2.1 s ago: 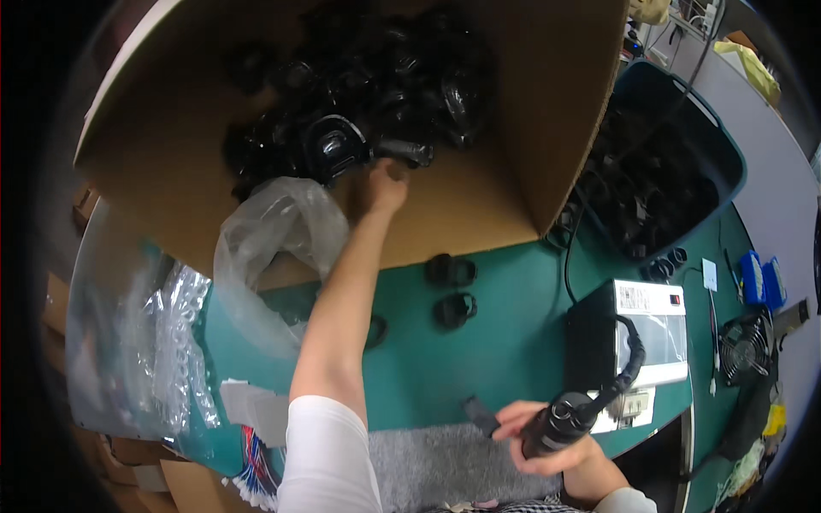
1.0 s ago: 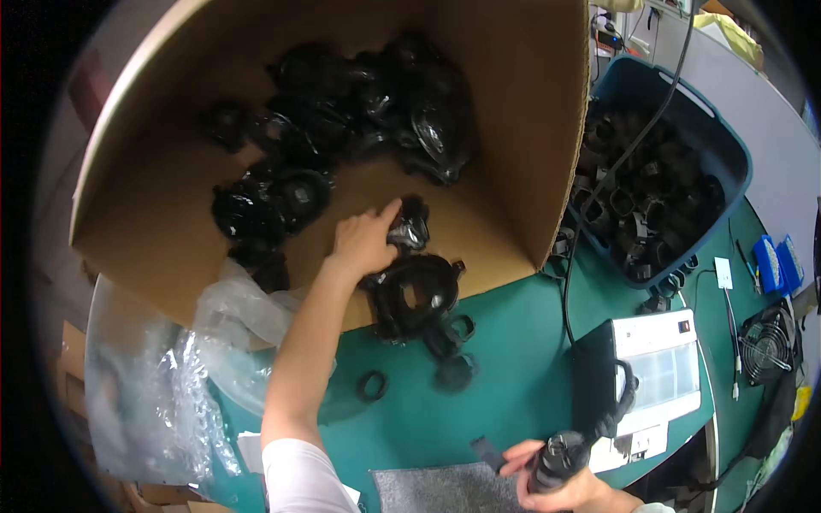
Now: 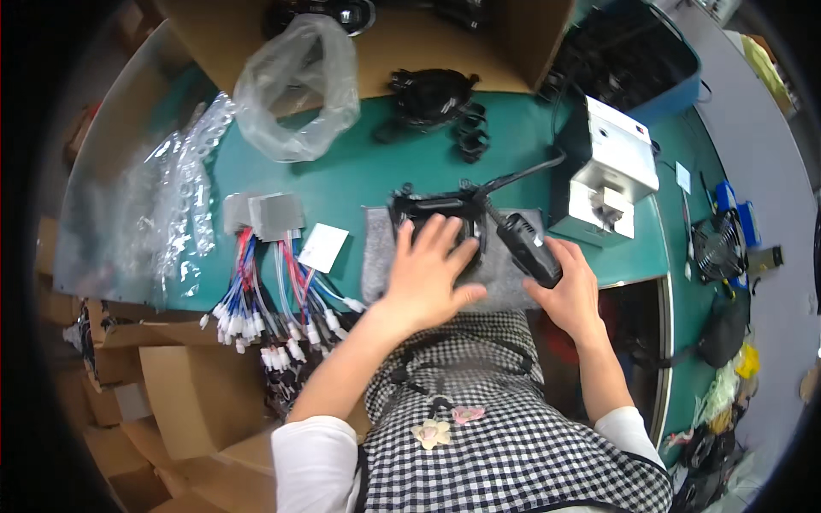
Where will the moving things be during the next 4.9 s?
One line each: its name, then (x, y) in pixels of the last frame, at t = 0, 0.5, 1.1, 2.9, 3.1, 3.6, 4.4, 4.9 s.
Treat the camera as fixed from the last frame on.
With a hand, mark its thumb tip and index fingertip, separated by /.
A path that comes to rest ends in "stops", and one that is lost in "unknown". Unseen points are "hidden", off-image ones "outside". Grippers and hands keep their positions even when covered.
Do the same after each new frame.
black electric screwdriver: (529, 250) (526, 257) (532, 257) (547, 227) (431, 224) (492, 217) (545, 239) (717, 237)
black plastic lamp housing: (439, 231) (451, 247) (451, 247) (449, 241) (445, 249) (444, 235) (452, 234) (452, 234)
clear plastic bag of lenses: (298, 87) (302, 97) (323, 109) stops
black plastic ring: hidden hidden hidden (526, 245) (504, 243) (447, 235) stops
left hand: (479, 293)/(472, 242) (257, 112)/(241, 116) (272, 121)/(258, 102) (429, 237)/(422, 210) (435, 272)/(408, 220) (444, 264)/(416, 223) (337, 267)/(336, 205) (323, 272)/(326, 224)
right hand: (531, 284)/(552, 245) (529, 282)/(544, 255) (534, 281)/(547, 253) (526, 270)/(538, 234) (458, 253)/(456, 217) (487, 261)/(498, 208) (520, 270)/(526, 228) (694, 210)/(725, 188)

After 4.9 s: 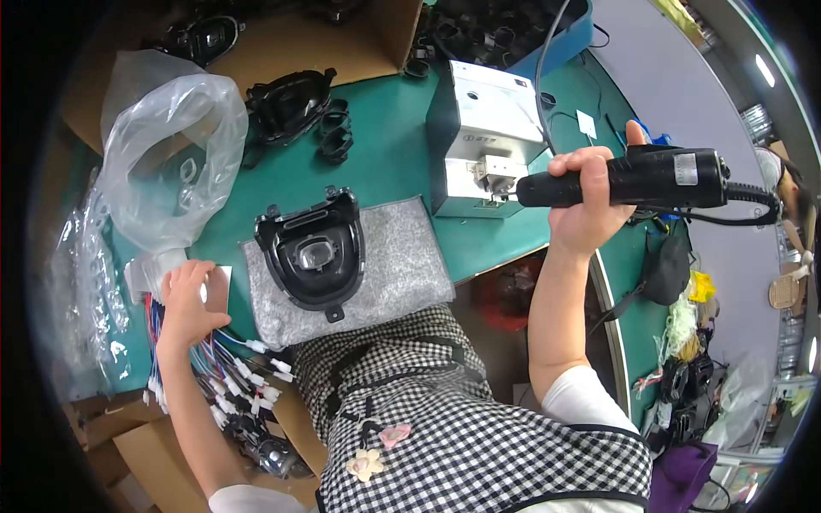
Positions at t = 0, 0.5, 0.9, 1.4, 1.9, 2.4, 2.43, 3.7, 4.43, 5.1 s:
black electric screwdriver: (629, 180) (587, 160) (568, 160) (437, 130) (399, 143) (609, 147) (598, 143) (326, 219) (326, 120) (414, 139)
black plastic lamp housing: (313, 254) (313, 254) (313, 254) (315, 249) (307, 256) (344, 244) (345, 243) (321, 246) (168, 446) hidden
black plastic ring: (335, 146) (335, 146) (335, 146) (335, 146) (335, 146) (335, 146) (335, 146) (335, 146) (331, 154) (373, 162)
square metal board with wires: (216, 290) (183, 294) (313, 250) (320, 247) (321, 253) (345, 244) (345, 244) (327, 246) (179, 449) hidden
left hand: (222, 323)/(210, 273) (214, 337)/(180, 276) (328, 281)/(299, 224) (334, 281)/(316, 222) (341, 276)/(320, 225) (358, 274)/(336, 216) (358, 276)/(335, 216) (351, 281)/(312, 220) (174, 459)/(171, 443) (183, 270)/(166, 252)
right hand: (590, 155)/(628, 121) (527, 198)/(534, 103) (527, 153)/(546, 106) (333, 190)/(379, 107) (298, 233)/(305, 146) (566, 128)/(594, 98) (558, 127)/(586, 96) (323, 316)/(259, 243) (353, 149)/(352, 111) (371, 187)/(379, 148)

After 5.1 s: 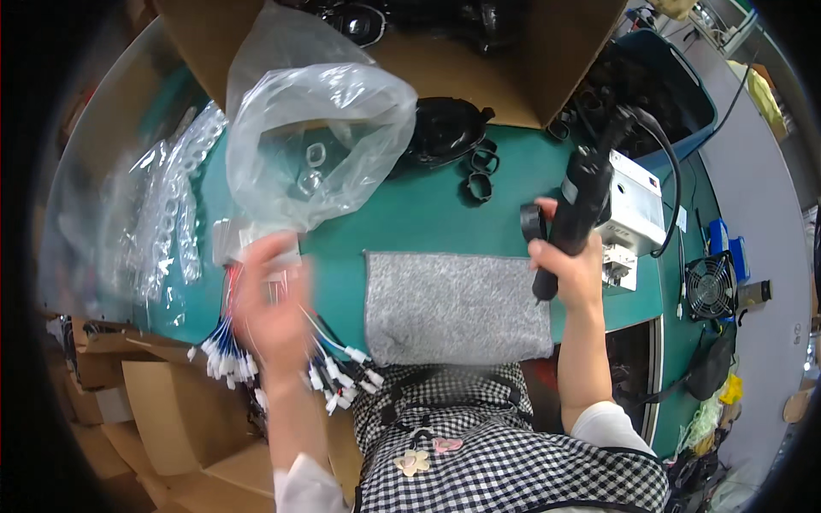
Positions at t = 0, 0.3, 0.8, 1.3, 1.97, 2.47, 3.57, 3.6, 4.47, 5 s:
black electric screwdriver: (575, 215) (601, 260) (588, 282) (539, 288) (539, 285) (564, 284) (528, 285) (526, 288) (602, 298) (718, 316)
black plastic lamp housing: (444, 131) (425, 131) (464, 278) (462, 302) stops
black plastic ring: (531, 222) (557, 270) (560, 296) hidden hidden (543, 301) (466, 305) stops
small clear lens: (316, 154) (316, 154) (316, 154) (311, 157) (443, 300) (462, 299) stops
square metal board with wires: hidden hidden hidden hidden (279, 254) (279, 254) (279, 254) (279, 254) (273, 254) (255, 250)
left hand: (305, 262)/(288, 236) (479, 140)/(449, 99) (461, 339)/(479, 325) (297, 157)/(293, 150) (435, 292)/(426, 285) (451, 293)/(446, 285) (468, 324)/(453, 288) (468, 325)/(454, 290) (281, 272)/(265, 235) (263, 258)/(236, 216)
right hand: (530, 247)/(537, 210) (559, 293)/(562, 252) (560, 317)/(570, 288) (535, 319)/(554, 289) (536, 314)/(554, 285) (539, 320)/(553, 292) (510, 333)/(518, 296) (508, 337)/(514, 301) (570, 321)/(584, 270) (711, 298)/(737, 269)

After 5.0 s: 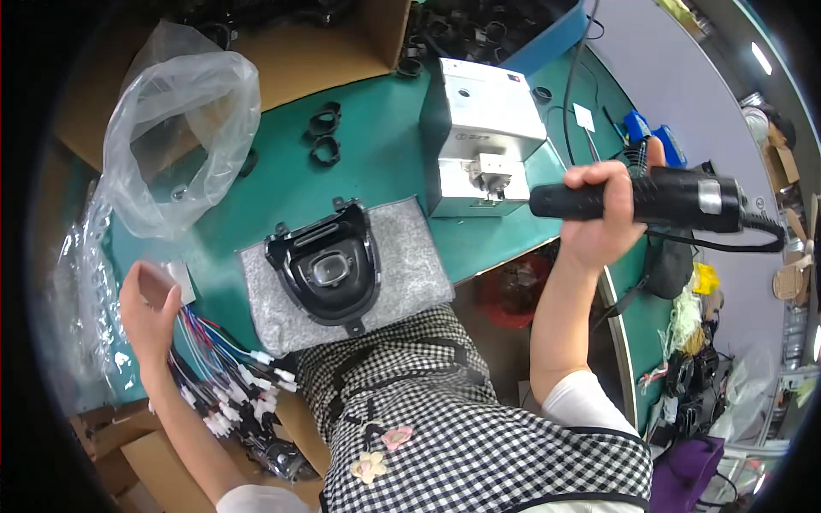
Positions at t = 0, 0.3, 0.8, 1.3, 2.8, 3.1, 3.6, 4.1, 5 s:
black electric screwdriver: (641, 199) (603, 171) (568, 114) (487, 157) (580, 161) (401, 200) (304, 218) (583, 229) (330, 142)
black plastic lamp housing: (328, 268) (328, 268) (328, 268) (332, 272) (332, 270) (336, 270) (331, 274) (240, 177) hidden
square metal board with wires: (156, 287) (197, 284) (313, 273) (332, 259) (328, 260) (334, 261) (328, 266) (224, 169) hidden
left hand: (167, 292)/(136, 264) (130, 330)/(105, 312) (331, 301)/(289, 246) (347, 287)/(321, 232) (339, 292)/(293, 229) (348, 293)/(312, 237) (352, 294)/(314, 237) (257, 206)/(188, 184) (191, 470)/(194, 470)
right hand: (617, 177)/(651, 139) (553, 157)/(593, 111) (518, 121)/(537, 79) (392, 195)/(432, 104) (539, 154)/(558, 105) (326, 232)/(377, 111) (285, 320)/(255, 219) (635, 219)/(621, 105) (340, 178)/(354, 148)

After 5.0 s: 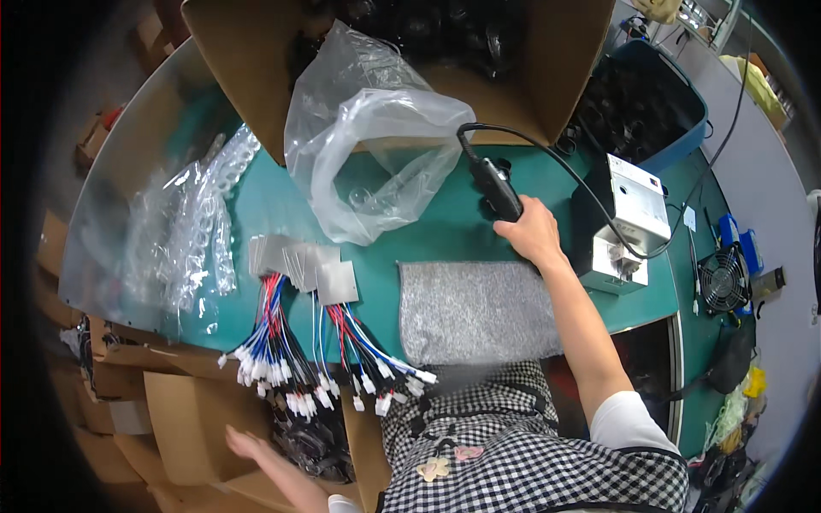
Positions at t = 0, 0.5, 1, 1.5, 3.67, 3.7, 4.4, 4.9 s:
black electric screwdriver: (498, 191) (522, 190) (507, 212) (530, 236) (557, 282) (555, 283) (560, 290) (552, 281)
clear plastic bag of lenses: (375, 154) (374, 151) (311, 169) stops
small clear lens: hidden hidden hidden hidden hidden hidden (342, 196) (299, 177)
left hand: (224, 423)/(225, 423) (413, 218)/(413, 186) (460, 152)/(454, 143) (492, 73)/(489, 73) (517, 354)/(489, 292) (512, 354)/(486, 290) (350, 219)/(319, 186) (304, 181)/(305, 169)
right hand: (502, 226)/(515, 202) (514, 220)/(527, 205) (509, 237)/(520, 213) (515, 249)/(528, 211) (549, 313)/(565, 290) (547, 313)/(565, 291) (551, 321)/(570, 302) (545, 311)/(565, 291)

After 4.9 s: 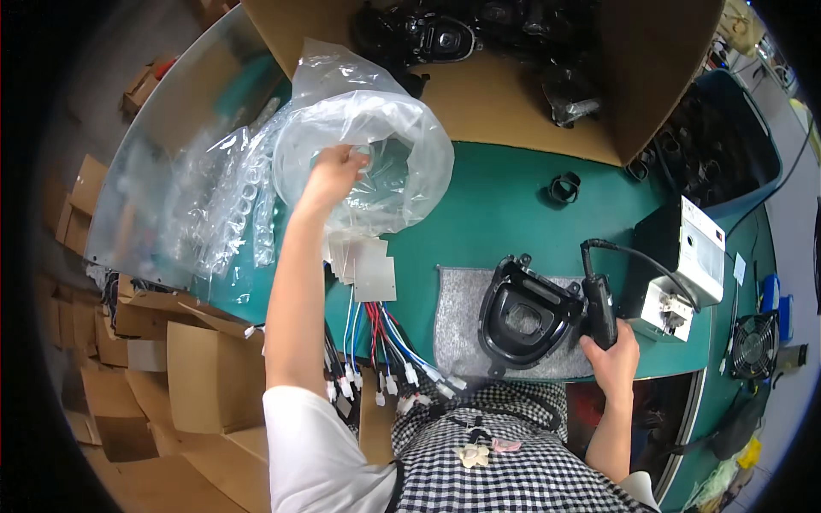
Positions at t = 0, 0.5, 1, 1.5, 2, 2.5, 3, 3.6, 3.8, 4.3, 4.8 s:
black electric screwdriver: (599, 312) (592, 303) (591, 308) (649, 321) (618, 320) (510, 306) (574, 329) (570, 314) (590, 322) (748, 373) (741, 350)
black plastic ring: hidden hidden hidden (621, 331) (589, 332) (560, 328) (531, 323) stops
small clear lens: (359, 156) (521, 321) (524, 317) (532, 322) stops
square metal board with wires: (375, 278) (375, 278) (375, 278) (375, 278) (375, 278) (375, 278) (375, 278) (375, 278) (375, 278) (373, 271) (478, 343)
left hand: (364, 162)/(366, 148) (521, 322)/(525, 317) (519, 310)/(520, 296) (487, 301)/(475, 286) (517, 367)/(499, 305) (524, 363)/(505, 307) (537, 339)/(529, 303) (530, 335)/(527, 300) (526, 334)/(515, 291) (372, 286)/(359, 248) (471, 385)/(450, 296)
right hand: (585, 341)/(608, 324) (581, 336)/(605, 317) (579, 339)/(607, 324) (614, 349)/(625, 335) (582, 354)/(603, 327) (534, 341)/(541, 304) (552, 370)/(567, 334) (548, 353)/(559, 328) (561, 355)/(575, 328) (742, 357)/(771, 323) (699, 347)/(741, 282)

